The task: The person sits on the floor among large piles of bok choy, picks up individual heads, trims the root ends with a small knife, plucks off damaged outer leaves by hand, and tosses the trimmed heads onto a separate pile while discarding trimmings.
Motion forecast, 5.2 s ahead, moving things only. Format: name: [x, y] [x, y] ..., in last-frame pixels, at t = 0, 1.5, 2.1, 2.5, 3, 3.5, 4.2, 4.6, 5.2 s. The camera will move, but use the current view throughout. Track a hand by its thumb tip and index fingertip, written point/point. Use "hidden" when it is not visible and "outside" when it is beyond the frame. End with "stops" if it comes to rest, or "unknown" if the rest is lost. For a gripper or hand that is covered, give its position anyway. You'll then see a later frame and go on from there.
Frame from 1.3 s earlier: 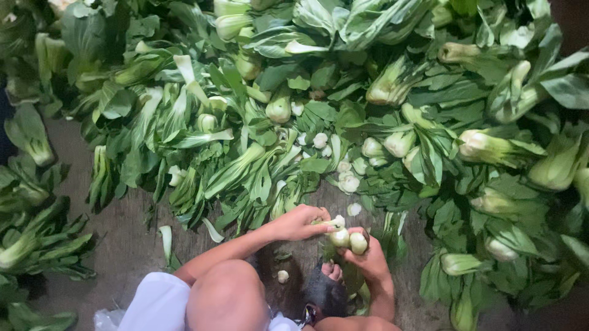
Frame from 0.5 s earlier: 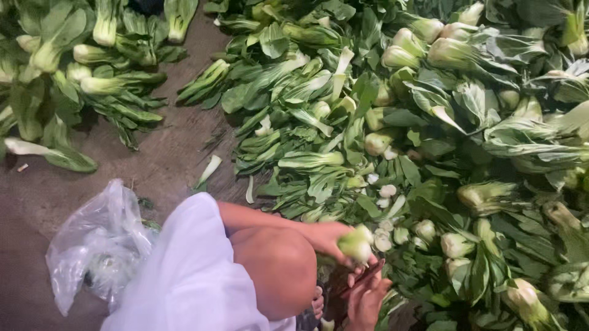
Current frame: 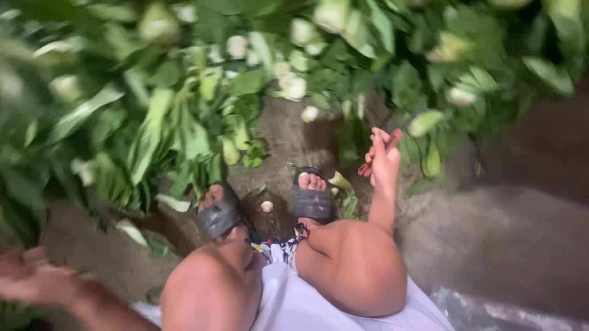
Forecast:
small red-handled knife: [382, 152] hidden [424, 167] [360, 152] [325, 138] [267, 138] [287, 71] [240, 32] outside
bok choy head: [431, 156] [431, 156] [430, 158] [356, 146] [254, 124] [225, 122] [154, 110] [147, 81] [218, 23]
right hand: [376, 136]/[372, 132] [376, 149]/[379, 145] [403, 170]/[419, 170] [336, 158]/[346, 166] [310, 140]/[315, 141] [268, 144]/[294, 132] [292, 96]/[301, 111] [215, 78]/[215, 37] [257, 16]/[261, 0]

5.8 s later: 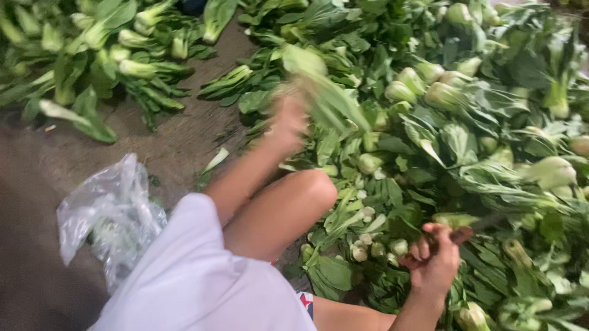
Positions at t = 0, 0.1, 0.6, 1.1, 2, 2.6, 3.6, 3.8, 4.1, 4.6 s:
small red-handled knife: [460, 234] [454, 235] [445, 215] [436, 221] [443, 230] [450, 241] outside outside outside outside
bok choy head: [318, 83] [196, 25] hidden hidden hidden hidden hidden hidden hidden hidden
bok choy with brownish base: [452, 247] [452, 247] [452, 247] [452, 247] [452, 247] [452, 247] [452, 247] [452, 247] [446, 250] [432, 207]
left hand: [296, 87]/[310, 86] [205, 54]/[226, 46] outside outside [394, 144]/[394, 144] [411, 161]/[414, 170] [410, 254]/[406, 243] [415, 253]/[413, 232] [441, 265]/[440, 240] [420, 189]/[410, 191]
right hand: [446, 229]/[437, 228] [438, 229]/[432, 229] [429, 219]/[424, 215] [424, 216]/[418, 214] [442, 224]/[432, 213] [447, 234]/[438, 222] outside outside outside outside

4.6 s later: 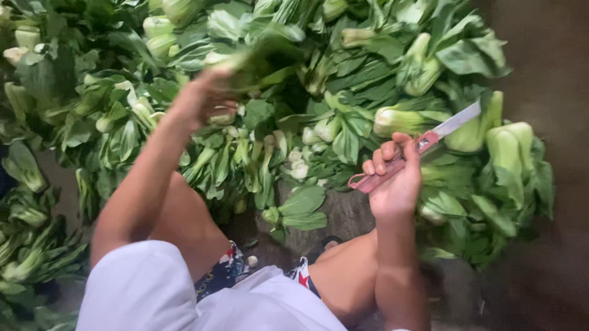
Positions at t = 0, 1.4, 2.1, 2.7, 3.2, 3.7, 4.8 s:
small red-handled knife: [423, 143] [391, 107] [323, 94] [372, 102] [326, 95] [287, 130] [270, 151]
large leafy bok choy: hidden [307, 97] [234, 106] hidden hidden hidden hidden
bok choy with round white base: [328, 130] [328, 130] [328, 130] [328, 130] [284, 123] [218, 116] [236, 138]
left hand: [214, 71]/[227, 79] [294, 77]/[296, 86] [207, 112]/[203, 96] [148, 106]/[136, 91] [223, 117]/[227, 113] [238, 135]/[236, 111] [258, 166]/[251, 136]
right hand: [414, 143]/[397, 139] [376, 110]/[367, 111] [312, 99]/[306, 108] [350, 118]/[379, 111] [305, 132]/[312, 124] [273, 150]/[278, 142] [284, 135]/[287, 147]

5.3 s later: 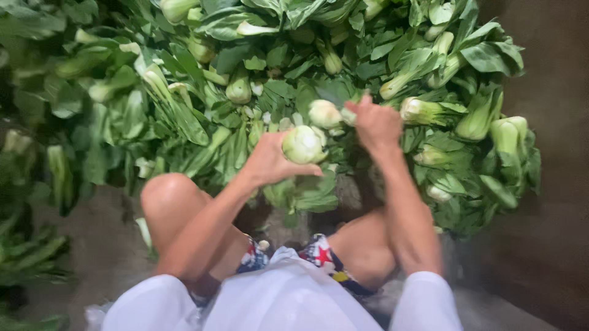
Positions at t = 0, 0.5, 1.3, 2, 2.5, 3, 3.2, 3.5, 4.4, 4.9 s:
small red-handled knife: [322, 124] [322, 117] [437, 105] [492, 142] [468, 110] [469, 106] [529, 140] [554, 172] [458, 105] [384, 114]
bok choy with round white base: [303, 145] [292, 125] [393, 123] [443, 151] [433, 128] [429, 121] [481, 137] [503, 161] [418, 129] [351, 118]
bok choy with yellowish stalks: [422, 111] [422, 111] [422, 111] [424, 115] [347, 65] hidden hidden hidden hidden hidden
thick bok choy head: [386, 122] [386, 122] [386, 122] [386, 122] [386, 122] [386, 122] [386, 122] [386, 122] [264, 53] [262, 57]
left hand: [318, 169]/[313, 141] [294, 126]/[299, 117] [263, 115]/[240, 93] [396, 125]/[398, 106] [334, 75]/[331, 53] [138, 59]/[123, 41] [251, 76]/[250, 59] [378, 153]/[365, 117] [238, 47]/[234, 29] [275, 62]/[255, 36]
right hand: [348, 102]/[357, 119] [304, 139]/[306, 117] [404, 127]/[402, 102] [472, 159]/[453, 135] [446, 130]/[436, 109] [435, 121]/[436, 110] [491, 134]/[497, 122] [516, 156]/[539, 152] [419, 137]/[428, 104] [332, 133]/[350, 105]

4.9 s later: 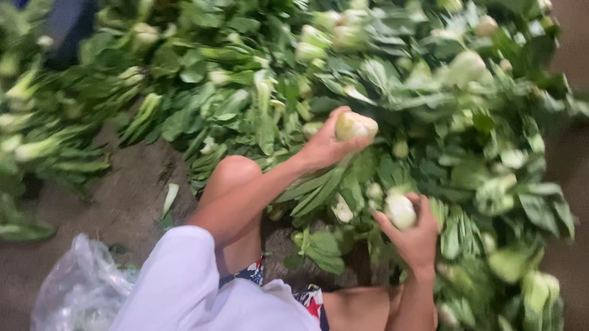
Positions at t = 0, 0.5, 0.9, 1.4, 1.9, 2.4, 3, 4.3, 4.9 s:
small red-handled knife: [433, 223] [373, 200] [372, 201] [372, 203] [384, 191] [366, 222] [361, 229] [458, 191] [460, 175]
bok choy with round white base: [399, 211] [369, 218] [369, 217] [375, 208] [380, 200] [368, 228] [364, 226] [426, 188] [309, 77]
thick bok choy head: [353, 129] [360, 172] [367, 177] [360, 186] [350, 183] [349, 200] [347, 214] [410, 169] [322, 63]
left hand: [363, 137]/[353, 111] [365, 204]/[362, 155] [369, 206]/[368, 169] [365, 211]/[362, 174] [354, 209]/[358, 185] [345, 225]/[353, 203] [341, 239]/[347, 216] [378, 180]/[384, 168] [322, 83]/[337, 100]
right hand: [378, 214]/[403, 199] [355, 217]/[377, 208] [359, 213]/[379, 201] [357, 210]/[378, 197] [366, 211]/[386, 199] [355, 233]/[371, 212] [354, 236]/[369, 214] [422, 187]/[416, 175] [457, 169]/[440, 177]

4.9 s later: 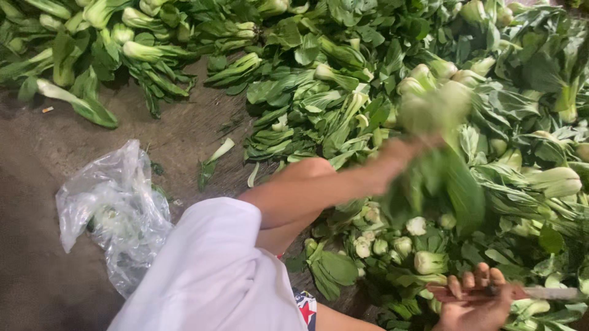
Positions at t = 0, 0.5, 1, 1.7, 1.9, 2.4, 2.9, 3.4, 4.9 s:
small red-handled knife: [514, 292] [497, 272] [489, 295] [422, 272] [408, 267] [454, 304] [433, 286] [409, 273] [452, 297]
bok choy with round white base: [425, 129] [190, 46] hidden hidden hidden hidden hidden hidden hidden
thick bok choy head: [446, 124] [202, 44] hidden hidden hidden hidden hidden hidden hidden
pale green bok choy head: [431, 263] [431, 263] [420, 269] [404, 278] [409, 279] [429, 283] [419, 261] [407, 251] [422, 242]
left hand: [440, 142]/[434, 160] [173, 22]/[193, 29] [383, 73]/[390, 98] [398, 209]/[396, 217] [399, 219]/[395, 226] [408, 298]/[441, 260] [415, 293]/[428, 267] [404, 279]/[415, 253] [420, 272]/[433, 240]
right hand: [514, 285]/[491, 281] [476, 264]/[472, 259] [476, 284]/[479, 287] [390, 283]/[415, 271] [399, 276]/[423, 273] [426, 296]/[444, 283] [443, 295]/[430, 294] [434, 285]/[411, 282] [423, 295]/[453, 306]

